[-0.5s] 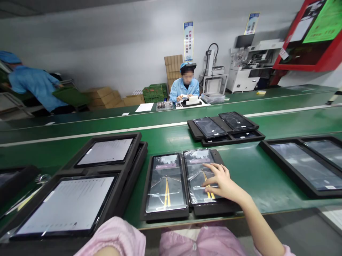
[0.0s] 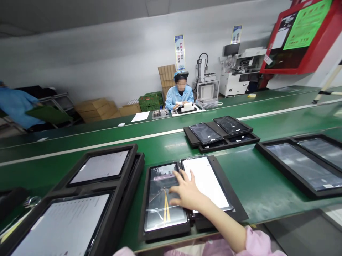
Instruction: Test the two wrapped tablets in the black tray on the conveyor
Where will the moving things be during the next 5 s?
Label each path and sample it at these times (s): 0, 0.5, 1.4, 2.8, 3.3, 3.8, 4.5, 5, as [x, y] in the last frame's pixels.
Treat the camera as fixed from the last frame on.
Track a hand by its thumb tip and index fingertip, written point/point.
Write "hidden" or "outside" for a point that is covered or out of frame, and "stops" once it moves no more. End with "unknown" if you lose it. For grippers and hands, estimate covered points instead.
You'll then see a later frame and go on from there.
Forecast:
right hand: [169, 203]/[170, 191] [226, 178]/[222, 173] [198, 203]/[194, 199] [222, 192]/[215, 179] [203, 190]/[199, 181] [227, 185]/[223, 176] [233, 190]/[230, 180] [204, 159]/[199, 159]

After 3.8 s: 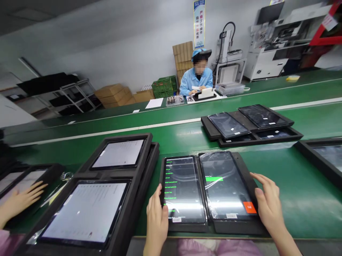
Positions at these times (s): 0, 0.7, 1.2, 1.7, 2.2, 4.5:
left hand: [163, 205]/[160, 187] [170, 201]/[164, 181] [193, 169]/[195, 154] [188, 170]/[192, 158] [183, 157]/[185, 159] [188, 157]/[189, 150]
right hand: [256, 190]/[249, 177] [262, 195]/[257, 181] [225, 154]/[218, 153] [231, 151]/[222, 157] [231, 150]/[222, 154] unknown

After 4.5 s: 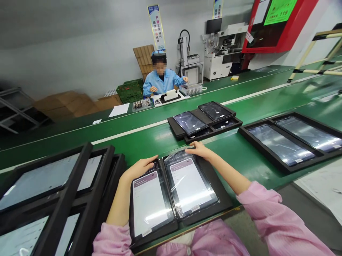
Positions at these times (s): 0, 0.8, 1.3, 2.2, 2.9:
left hand: [155, 165]/[158, 157] [162, 192]/[160, 160] [163, 192]/[161, 161] [159, 172]/[165, 174] [137, 185]/[143, 173]

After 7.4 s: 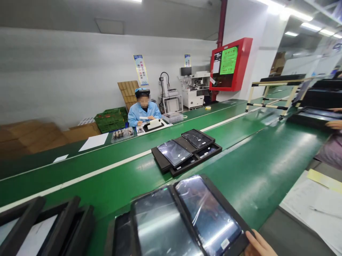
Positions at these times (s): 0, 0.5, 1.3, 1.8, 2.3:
black foam tray with two wrapped tablets: hidden [239, 188] [245, 162] stops

